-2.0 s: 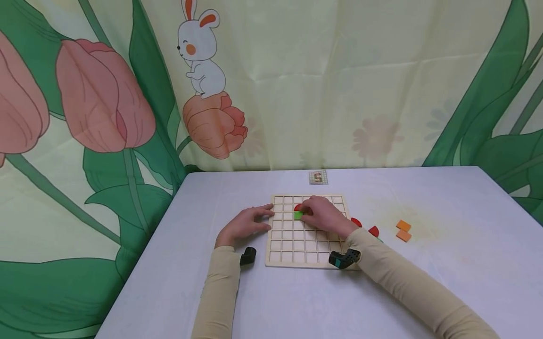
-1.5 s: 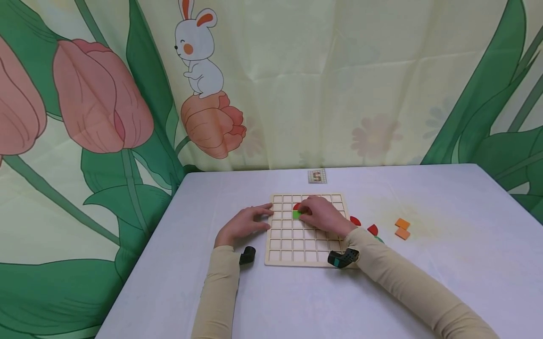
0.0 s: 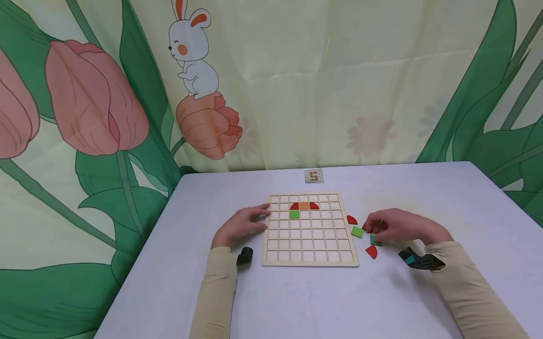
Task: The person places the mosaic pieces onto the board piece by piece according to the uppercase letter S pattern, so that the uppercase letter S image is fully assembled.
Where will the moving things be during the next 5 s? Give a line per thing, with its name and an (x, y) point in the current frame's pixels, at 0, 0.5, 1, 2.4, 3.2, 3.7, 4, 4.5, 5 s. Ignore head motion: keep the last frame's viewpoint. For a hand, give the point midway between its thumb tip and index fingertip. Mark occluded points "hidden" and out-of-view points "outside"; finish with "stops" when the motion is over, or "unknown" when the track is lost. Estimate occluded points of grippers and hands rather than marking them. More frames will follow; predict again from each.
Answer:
dark green quarter-circle tile: (374, 239) (374, 239) (370, 230) (372, 224) (368, 225) (372, 218) (367, 225) (366, 223) (363, 218)
red quarter-circle tile: (368, 227) (364, 223) (357, 212) stops
right hand: (374, 240) (375, 242) (374, 234) (371, 231) (366, 230) (370, 224) (369, 229) (367, 228) (365, 222)

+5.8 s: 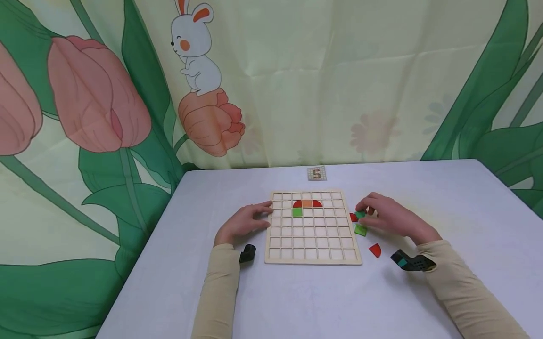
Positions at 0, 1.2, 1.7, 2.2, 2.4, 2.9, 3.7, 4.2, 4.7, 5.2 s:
dark green quarter-circle tile: (361, 215) (302, 218) (299, 219) stops
right hand: (360, 220) (302, 222) (298, 222) (297, 225) (297, 225) (298, 224) (300, 224) (301, 224) (314, 213) (370, 202)

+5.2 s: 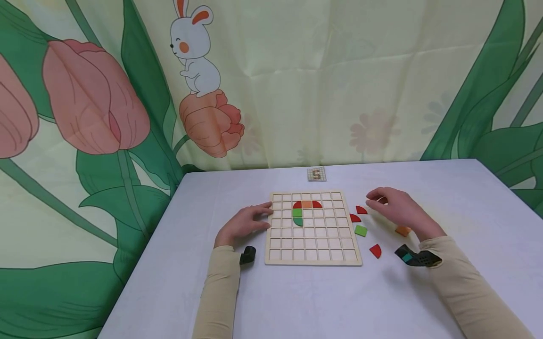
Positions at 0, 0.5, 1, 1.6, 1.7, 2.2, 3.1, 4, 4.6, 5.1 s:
bright orange square tile: (403, 220) (403, 220) (402, 218) (392, 212) (391, 211) (387, 207) (339, 210) (314, 221) (311, 221) (309, 222)
right hand: (369, 202) (393, 209) (403, 220) (392, 214) (391, 214) (386, 209) (340, 212) (315, 224) stops

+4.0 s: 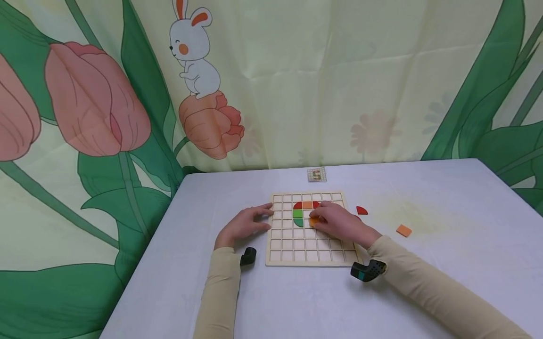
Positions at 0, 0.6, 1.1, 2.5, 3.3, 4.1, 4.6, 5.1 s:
pale orange square tile: (404, 231) (404, 231) (404, 231) (404, 231) hidden (394, 224) (391, 222) (383, 218)
right hand: (315, 225) (314, 224) (313, 225) (341, 218) (397, 226) (394, 225) (395, 224) (372, 217)

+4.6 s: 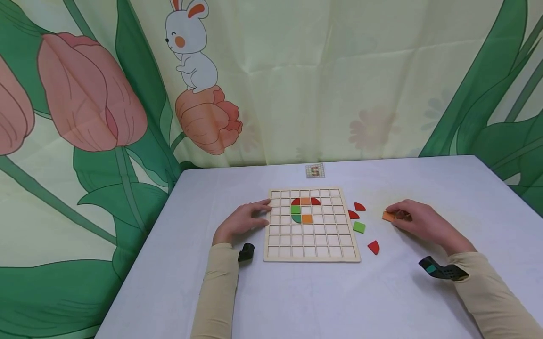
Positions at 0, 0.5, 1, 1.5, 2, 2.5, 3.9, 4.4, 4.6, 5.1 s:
red quarter-circle tile: (359, 206) (359, 206) (360, 204) (359, 205) (357, 204) (348, 201) (317, 218) stops
right hand: (392, 219) (370, 212) (360, 210) (360, 210) (359, 209) (348, 206) (320, 221) (321, 221) (324, 221) (363, 221)

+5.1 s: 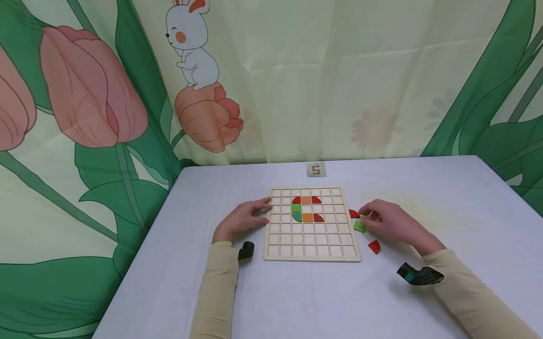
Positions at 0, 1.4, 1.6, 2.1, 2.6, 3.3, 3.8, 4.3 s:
light green square tile: (360, 226) (360, 226) (365, 225) (366, 224) (367, 222) (356, 217) (339, 226) (326, 227)
right hand: (364, 221) (365, 230) (369, 228) (369, 228) (369, 225) (358, 220) (340, 228) (327, 230)

